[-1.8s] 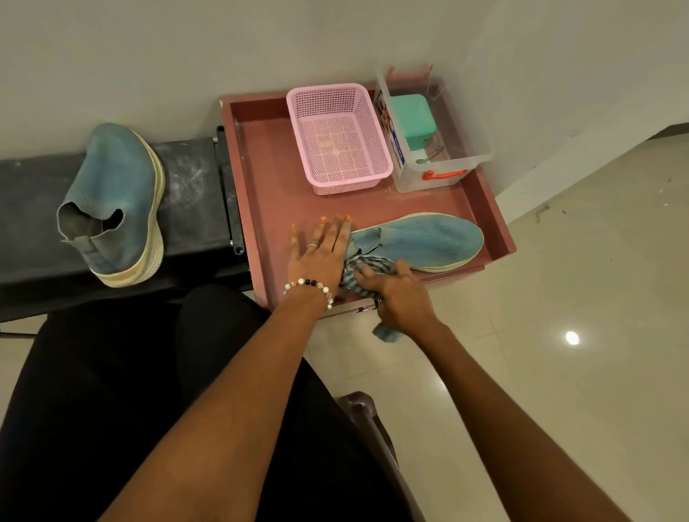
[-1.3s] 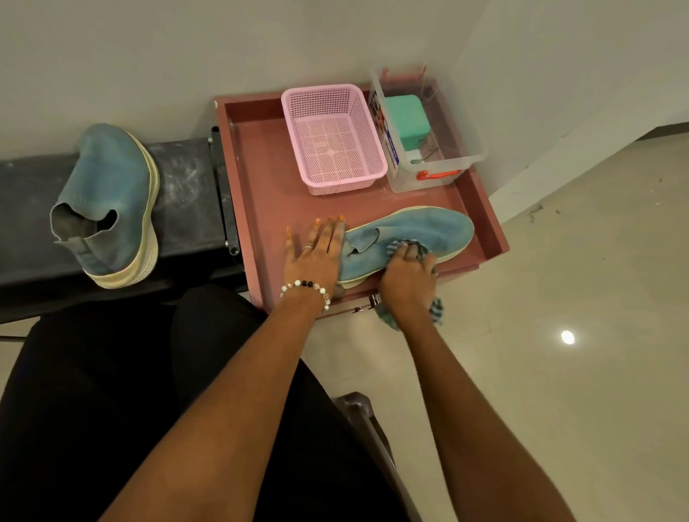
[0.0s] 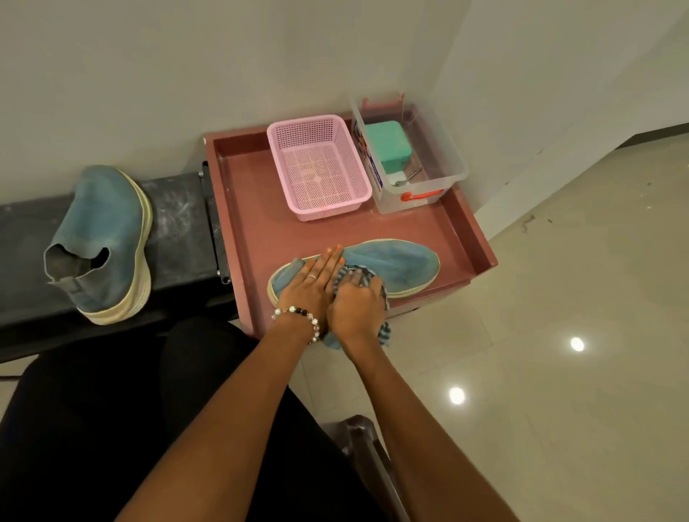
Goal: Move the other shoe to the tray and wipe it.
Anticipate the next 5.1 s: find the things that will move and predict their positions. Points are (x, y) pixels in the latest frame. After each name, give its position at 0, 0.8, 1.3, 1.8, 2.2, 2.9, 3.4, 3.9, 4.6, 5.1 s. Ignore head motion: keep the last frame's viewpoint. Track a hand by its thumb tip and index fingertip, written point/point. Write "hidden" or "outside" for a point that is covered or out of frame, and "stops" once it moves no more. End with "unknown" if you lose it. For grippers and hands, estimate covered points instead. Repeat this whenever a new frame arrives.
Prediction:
blue striped cloth: (358, 280) (392, 285) (358, 286) (354, 284) (407, 284) (383, 285) (398, 286) (387, 324) (431, 266) (424, 276)
left hand: (335, 296)/(342, 253) (331, 292)/(339, 251) (329, 288)/(338, 251) (331, 288)/(339, 252) (327, 290)/(339, 251) (327, 291)/(340, 251) (332, 293)/(339, 251) (335, 291)/(341, 246) (347, 284)/(356, 255) (341, 288)/(353, 258)
right hand: (346, 293)/(358, 270) (409, 330)/(389, 290) (358, 311)/(348, 279) (349, 302)/(348, 275) (394, 295)/(399, 281) (391, 303)/(381, 278) (411, 299)/(396, 272) (388, 303)/(372, 296) (431, 283)/(412, 257) (405, 292)/(405, 275)

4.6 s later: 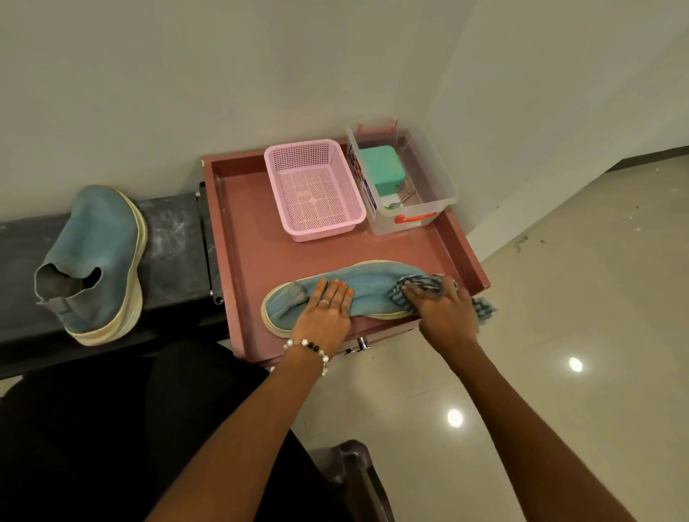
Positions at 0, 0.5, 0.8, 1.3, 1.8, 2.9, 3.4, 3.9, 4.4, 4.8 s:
blue slip-on shoe: (355, 290) (356, 292) (355, 292) (356, 290) (342, 309) (355, 296) (332, 290) (335, 287) (343, 293) (342, 293)
blue striped cloth: (424, 288) (417, 298) (400, 306) (384, 347) (392, 359) (445, 319) (388, 281) (390, 283) (391, 286) (385, 285)
left hand: (340, 306)/(350, 277) (334, 309)/(347, 279) (331, 311)/(346, 279) (327, 320)/(346, 283) (387, 333)/(389, 328) (341, 309)/(331, 270) (327, 308)/(339, 290) (326, 305)/(337, 278) stops
right hand: (424, 305)/(406, 278) (399, 315)/(399, 297) (414, 314)/(394, 291) (388, 331)/(372, 316) (410, 339)/(392, 310) (458, 320)/(461, 306) (369, 317)/(361, 292) (371, 316)/(360, 291) (400, 318)/(380, 288) (397, 325)/(377, 296)

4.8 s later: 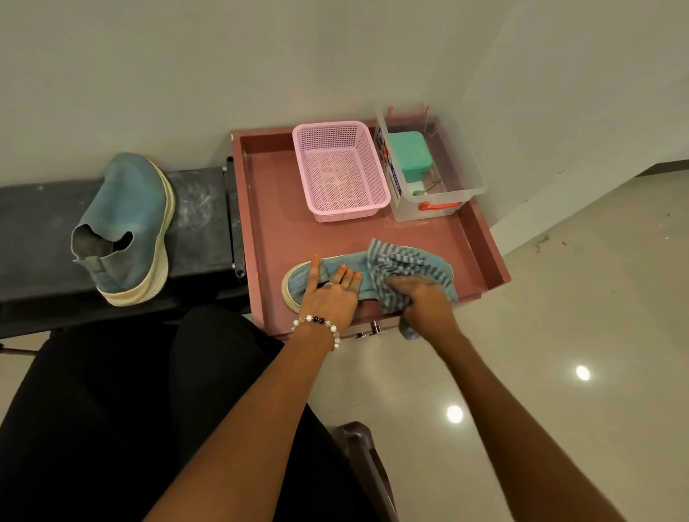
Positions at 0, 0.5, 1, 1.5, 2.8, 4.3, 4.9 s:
blue slip-on shoe: (363, 274) (370, 276) (369, 276) (367, 276) (370, 276) (368, 278) (384, 281)
blue striped cloth: (405, 271) (428, 272) (452, 289) (423, 261) (424, 271) (423, 280) (446, 271)
left hand: (345, 285)/(357, 264) (341, 287)/(359, 264) (340, 291)/(357, 264) (355, 290)/(357, 254) (353, 292)/(353, 255) (321, 284)/(336, 248) (348, 316)/(368, 263)
right hand: (413, 311)/(395, 281) (438, 315)/(422, 287) (473, 286)/(456, 271) (396, 281)/(397, 255) (435, 310)/(417, 283) (435, 325)/(416, 295) (456, 301)/(440, 279)

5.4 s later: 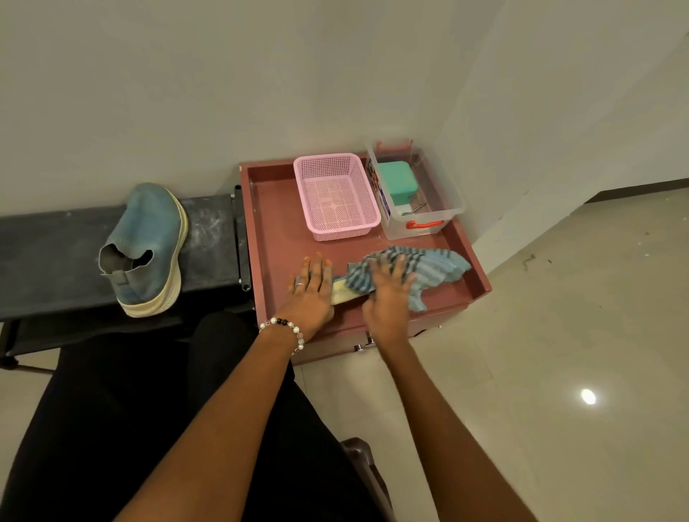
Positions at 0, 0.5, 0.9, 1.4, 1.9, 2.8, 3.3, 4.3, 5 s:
blue slip-on shoe: (347, 286) (339, 280) (342, 279) (336, 280) (355, 263) (343, 266) (358, 263) (360, 261) (364, 260)
blue striped cloth: (409, 269) (393, 262) (370, 264) (358, 262) (408, 248) (371, 246) (409, 284) (418, 231) (426, 234)
left hand: (323, 302)/(323, 259) (315, 295)/(313, 252) (317, 296)/(310, 252) (319, 294)/(310, 251) (300, 287)/(315, 252) (299, 296)/(311, 253) (333, 294)/(329, 258) (329, 293)/(337, 263) (328, 297)/(338, 265)
right hand: (378, 300)/(374, 256) (355, 295)/(357, 262) (377, 317)/(375, 278) (367, 311)/(364, 282) (411, 228)/(413, 224) (382, 263)/(379, 243) (433, 270)/(428, 256) (429, 267)/(423, 249) (420, 267)/(421, 233)

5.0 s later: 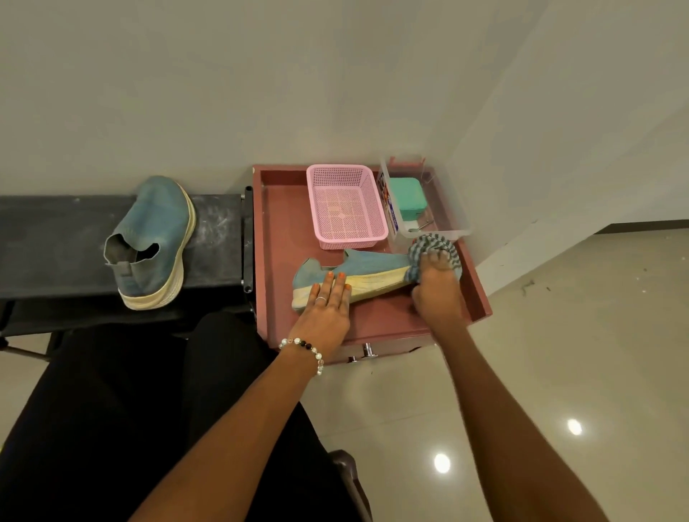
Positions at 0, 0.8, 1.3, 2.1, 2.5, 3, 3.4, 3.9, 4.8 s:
blue slip-on shoe: (369, 273) (364, 277) (370, 315) (330, 273) (346, 292) (333, 276) (343, 287) stops
blue striped cloth: (433, 253) (418, 264) (427, 327) (366, 292) (384, 306) (375, 291) (389, 312) (365, 315) (368, 334)
left hand: (330, 307)/(343, 275) (328, 314)/(351, 286) (318, 355)/(348, 326) (327, 319)/(338, 291) (326, 310)/(334, 284) (323, 312)/(333, 287) (322, 316)/(334, 290) (319, 318)/(335, 292) (314, 319)/(333, 289)
right hand: (424, 285)/(428, 251) (410, 299)/(395, 272) (394, 376)/(398, 346) (359, 318)/(348, 298) (390, 319)/(394, 289) (351, 309)/(347, 286) (370, 331)/(351, 300) (357, 314)/(351, 306) (370, 338)/(364, 326)

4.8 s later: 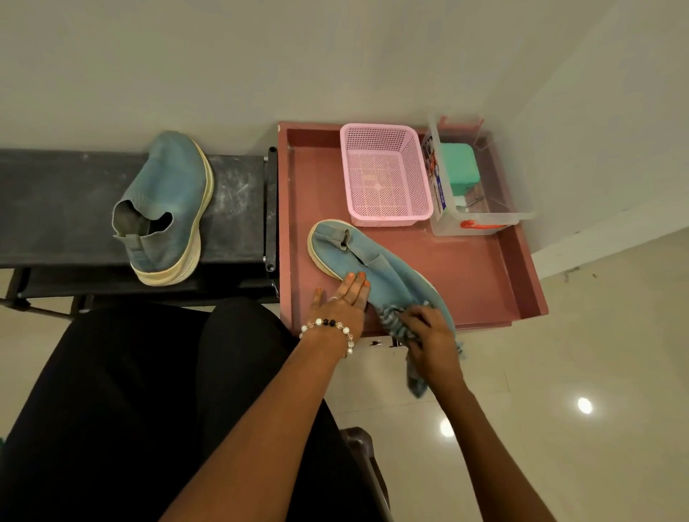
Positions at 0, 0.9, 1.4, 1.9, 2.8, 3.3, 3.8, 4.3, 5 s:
blue slip-on shoe: (381, 278) (375, 256) (385, 281) (372, 279) (373, 266) (347, 251) (342, 244) (356, 261) (347, 253)
blue striped cloth: (403, 328) (378, 295) (436, 314) (392, 311) (383, 320) (354, 283) (348, 269) (369, 303) (367, 288)
left hand: (343, 308)/(366, 274) (354, 314)/(363, 279) (350, 315)/(364, 276) (371, 300)/(357, 258) (365, 309)/(373, 275) (346, 300)/(349, 262) (342, 301)/(344, 266) (339, 307)/(346, 263) (336, 306)/(349, 261)
right hand: (405, 332)/(399, 318) (379, 280)/(373, 266) (459, 280)/(454, 267) (396, 320)/(399, 290) (394, 310)/(389, 286) (363, 291)/(359, 266) (359, 273)/(352, 255) (375, 294)/(368, 288) (368, 277)/(356, 270)

